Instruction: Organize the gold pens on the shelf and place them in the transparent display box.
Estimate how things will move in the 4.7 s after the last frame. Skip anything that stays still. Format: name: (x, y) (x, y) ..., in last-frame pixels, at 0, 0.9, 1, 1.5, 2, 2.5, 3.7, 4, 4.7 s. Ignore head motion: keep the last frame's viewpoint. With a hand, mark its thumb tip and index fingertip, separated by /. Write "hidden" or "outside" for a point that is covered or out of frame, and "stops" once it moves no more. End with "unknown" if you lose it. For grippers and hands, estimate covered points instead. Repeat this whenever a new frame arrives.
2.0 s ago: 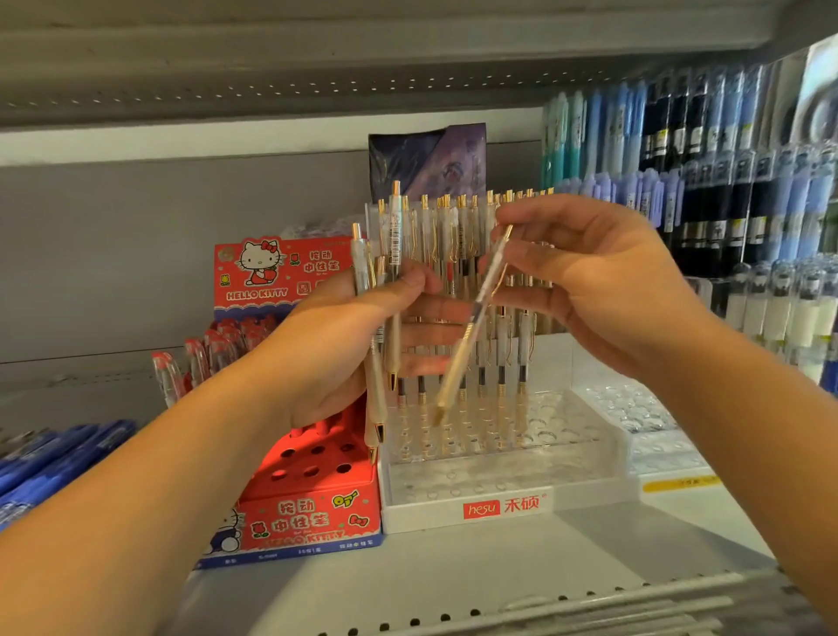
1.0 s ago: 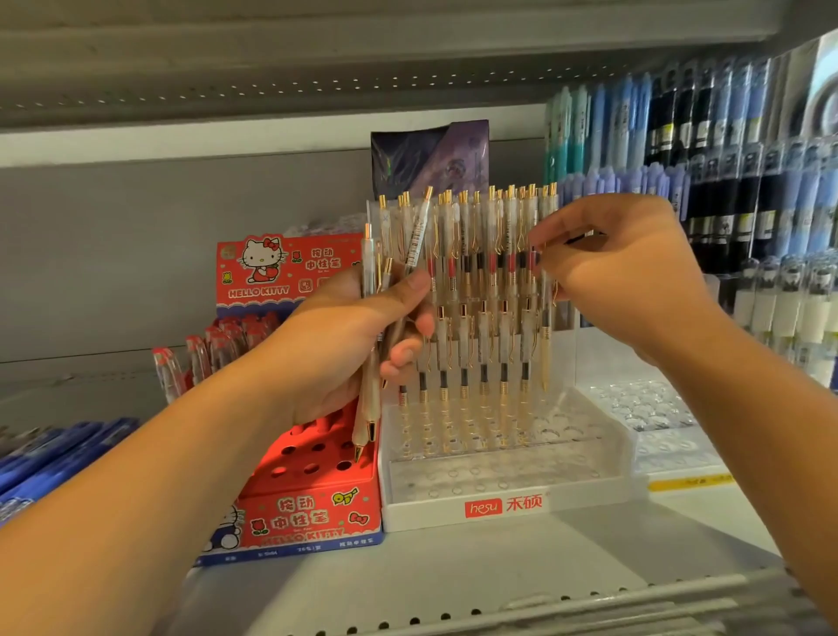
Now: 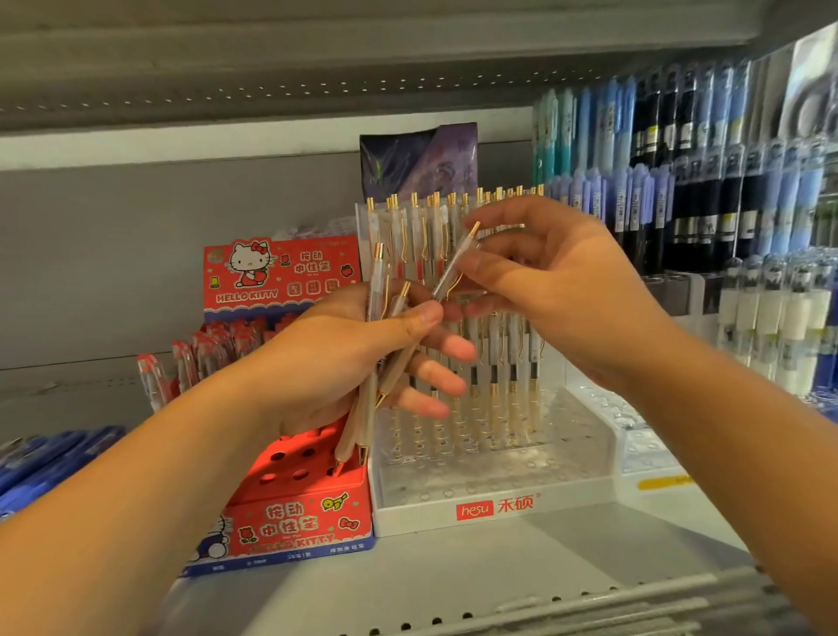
translucent gold pen: (429, 308) (549, 315) (547, 321) (548, 360) (540, 381) hidden hidden hidden hidden
translucent gold pen: (371, 378) (349, 333) (348, 332) (384, 333) (395, 340) (397, 338) (390, 388) (391, 395) (391, 395)
translucent gold pen: (372, 344) (332, 317) (331, 315) (364, 322) (370, 330) (370, 321) (362, 290) (386, 291) (415, 326)
left hand: (441, 309)/(460, 311) (377, 257)/(400, 285) (360, 277)/(388, 287) (400, 271)/(435, 274) (409, 268)/(435, 259) (397, 252)/(422, 252) (370, 235)/(384, 234) (394, 249)/(386, 232) (395, 335)/(408, 313)
right hand: (466, 259)/(467, 225) (552, 255)/(528, 232) (547, 264)/(528, 243) (551, 303)/(527, 282) (411, 280)/(411, 245) (401, 294)/(399, 264) (384, 348)/(375, 325) (423, 290)/(403, 274) (403, 335)/(414, 242)

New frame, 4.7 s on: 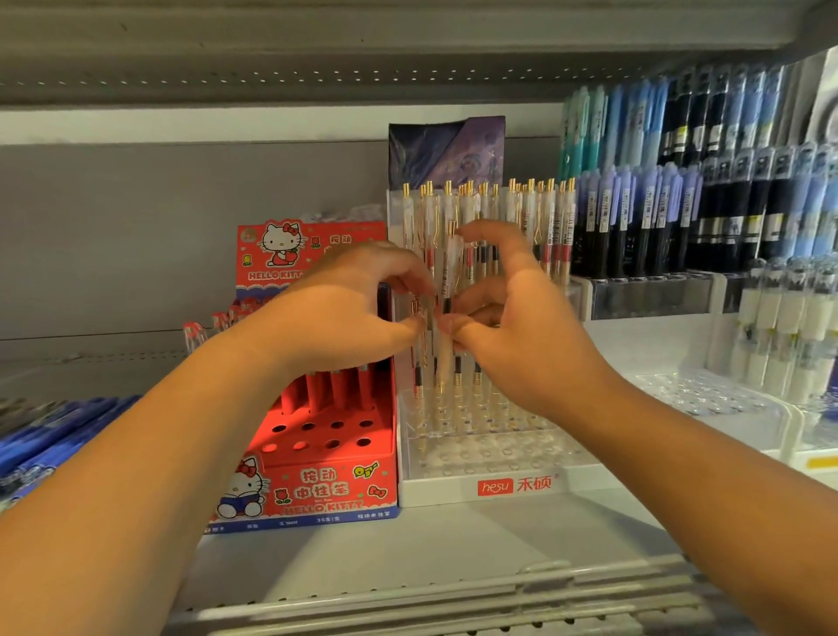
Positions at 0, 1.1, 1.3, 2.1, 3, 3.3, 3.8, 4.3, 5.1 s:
translucent gold pen: (448, 308) (560, 329) (566, 352) (574, 357) hidden hidden hidden hidden hidden
left hand: (426, 317)/(440, 296) (442, 326)/(451, 296) (443, 328)/(446, 300) (440, 328)/(440, 299) (279, 373)/(290, 328) outside outside outside outside
right hand: (434, 317)/(452, 227) (564, 292)/(544, 271) (564, 323)/(568, 295) (571, 324)/(568, 291) (391, 355)/(365, 313) (30, 436)/(5, 381) outside outside outside

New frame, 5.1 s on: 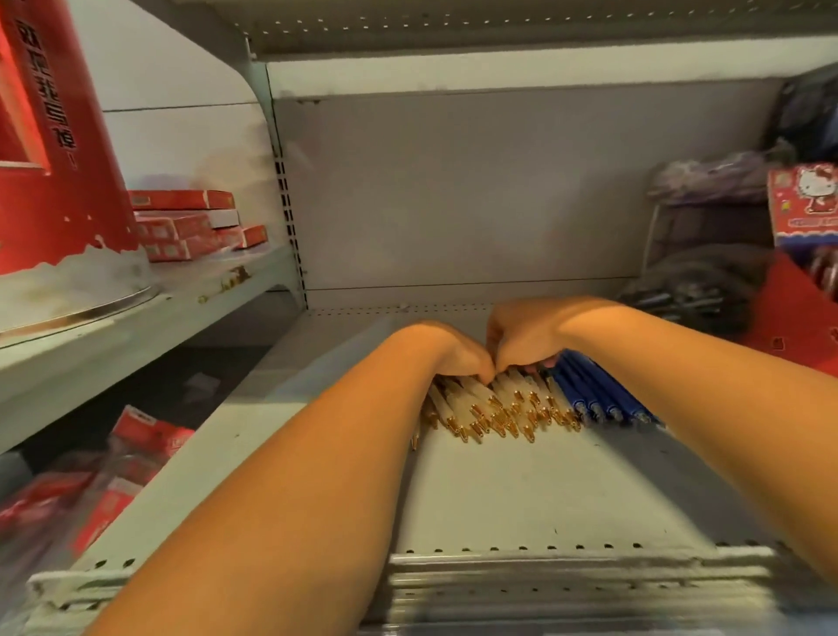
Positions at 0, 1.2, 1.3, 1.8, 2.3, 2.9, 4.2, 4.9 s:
bunch of gold pens: (461, 400) (422, 406) (420, 405) (531, 294) outside outside outside outside
translucent gold pen: hidden (520, 342) (521, 338) (650, 267) outside outside outside outside
left hand: (485, 370)/(465, 377) (441, 391)/(437, 399) (434, 393)/(428, 394) (574, 274)/(555, 251) outside outside outside outside
right hand: (490, 368)/(498, 367) (509, 325)/(498, 327) (509, 318)/(496, 318) (649, 237)/(674, 185) outside outside outside outside

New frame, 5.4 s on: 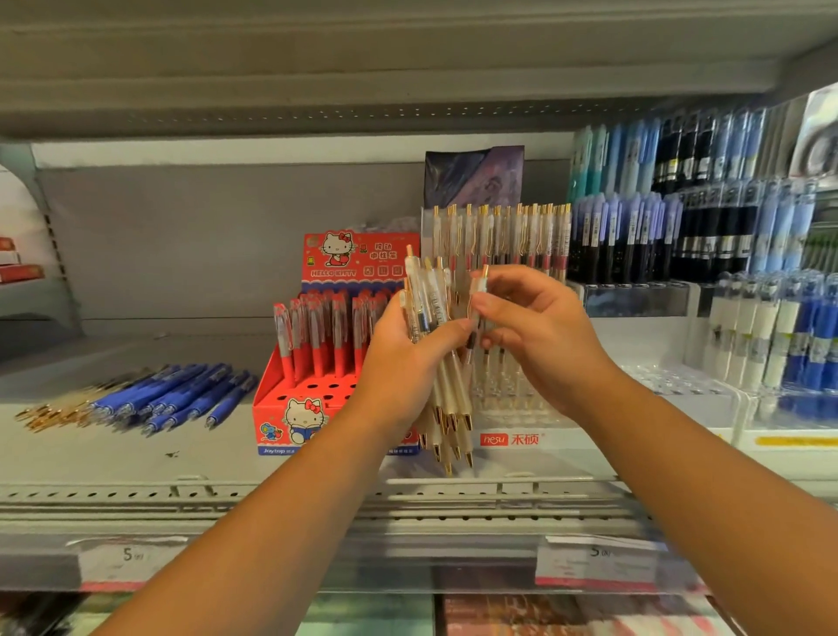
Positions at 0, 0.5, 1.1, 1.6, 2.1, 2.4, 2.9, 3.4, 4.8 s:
bunch of gold pens: (439, 357) (416, 353) (423, 354) (434, 357) (432, 361) (431, 360) (423, 352) (424, 356) (424, 366)
translucent gold pen: (474, 328) (515, 318) (501, 344) (487, 354) hidden hidden hidden hidden hidden
translucent gold pen: hidden hidden hidden hidden (445, 337) (476, 330) (522, 321) (506, 349) hidden
left hand: (469, 322)/(460, 284) (443, 314)/(428, 293) (454, 315)/(442, 287) (467, 313)/(450, 285) (478, 331)/(462, 288) (469, 318)/(450, 286) (454, 313)/(434, 273) (456, 312)/(440, 278) (442, 330)/(445, 317)
right hand: (472, 300)/(472, 282) (529, 270)/(539, 259) (494, 303)/(505, 289) (484, 331)/(491, 300) (436, 311)/(446, 292) (473, 295)/(480, 291) (528, 285)/(548, 255) (498, 325)/(508, 292) (515, 281)/(525, 264)

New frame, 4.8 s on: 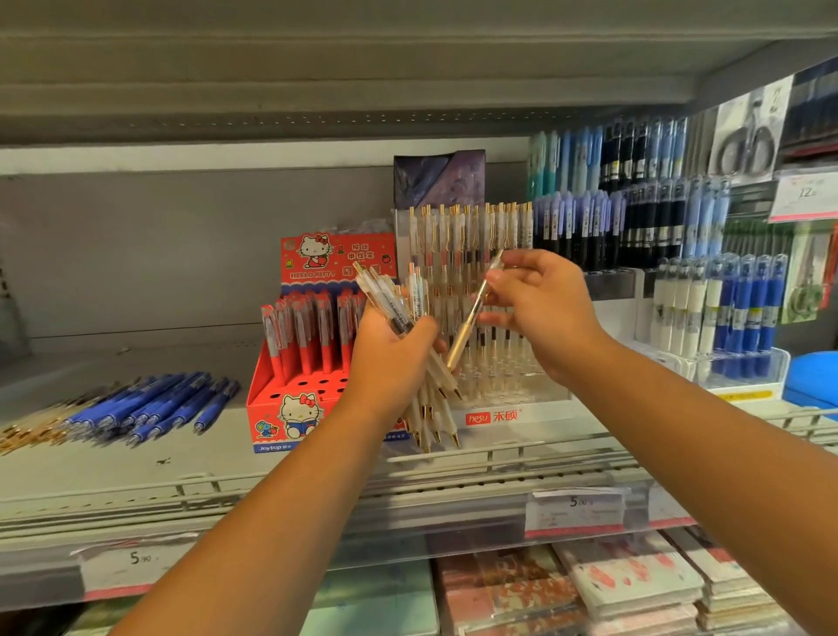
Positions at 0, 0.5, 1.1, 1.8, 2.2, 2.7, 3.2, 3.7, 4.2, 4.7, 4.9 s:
bunch of gold pens: (412, 354) (414, 355) (415, 351) (416, 351) (414, 351) (397, 346) (414, 347) (415, 351) stops
translucent gold pen: (475, 311) (520, 307) (500, 336) hidden hidden hidden hidden hidden hidden hidden hidden
translucent gold pen: hidden hidden hidden (432, 328) (448, 334) (491, 300) (524, 314) (513, 331) (515, 333) hidden hidden
left hand: (427, 321)/(429, 308) (435, 319)/(435, 294) (438, 317)/(438, 290) (446, 312)/(440, 280) (438, 307)/(441, 288) (412, 295)/(415, 300) (434, 305)/(434, 292) (434, 306)/(433, 291) (438, 307)/(433, 287) (450, 307)/(443, 275) (449, 306)/(446, 288)
right hand: (489, 273)/(497, 257) (534, 269)/(537, 252) (498, 305)/(501, 290) (431, 301)/(426, 285) (452, 303)/(447, 293) (520, 266)/(519, 253) (528, 268)/(529, 248) (512, 293)/(512, 277) (514, 297)/(518, 276) (432, 296)/(430, 287) (453, 295)/(448, 295)

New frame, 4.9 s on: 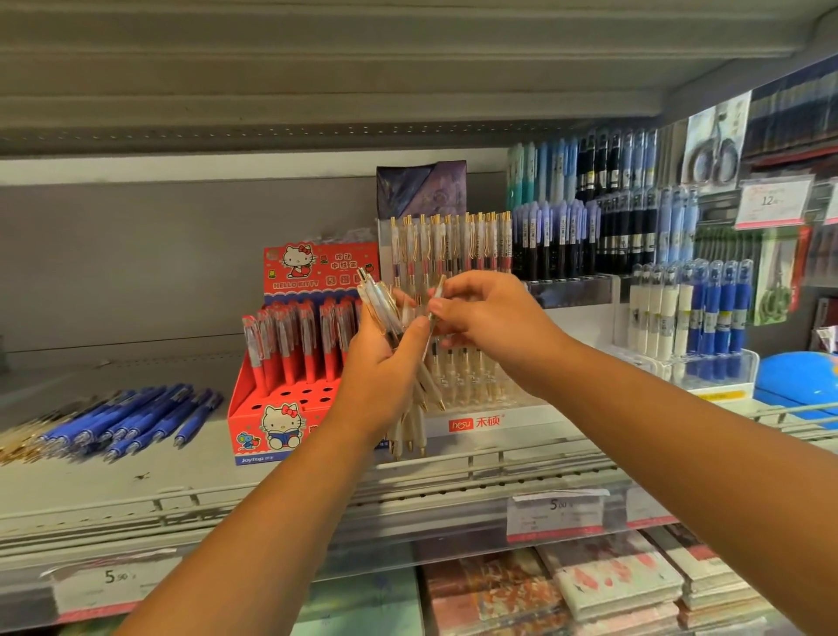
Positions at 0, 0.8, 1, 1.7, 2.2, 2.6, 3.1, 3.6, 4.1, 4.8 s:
translucent gold pen: (429, 334) (523, 295) (526, 310) (506, 340) hidden hidden hidden hidden hidden hidden
translucent gold pen: hidden hidden hidden hidden hidden (422, 351) (423, 353) (462, 318) (536, 316) (524, 335)
left hand: (427, 314)/(425, 296) (411, 313)/(413, 307) (412, 314)/(416, 307) (423, 316)/(426, 306) (441, 321)/(431, 309) (446, 319)/(437, 302) (443, 323)/(446, 307) (424, 317)/(432, 302) (419, 318)/(427, 302) (418, 315)/(425, 305)
right hand: (432, 303)/(428, 303) (533, 257)/(540, 239) (532, 271)/(538, 257) (501, 314)/(507, 296) (467, 308)/(462, 300) (426, 317)/(421, 309) (430, 319)/(430, 307) (484, 287)/(483, 285) (564, 272)/(565, 265) (530, 288)/(528, 278)

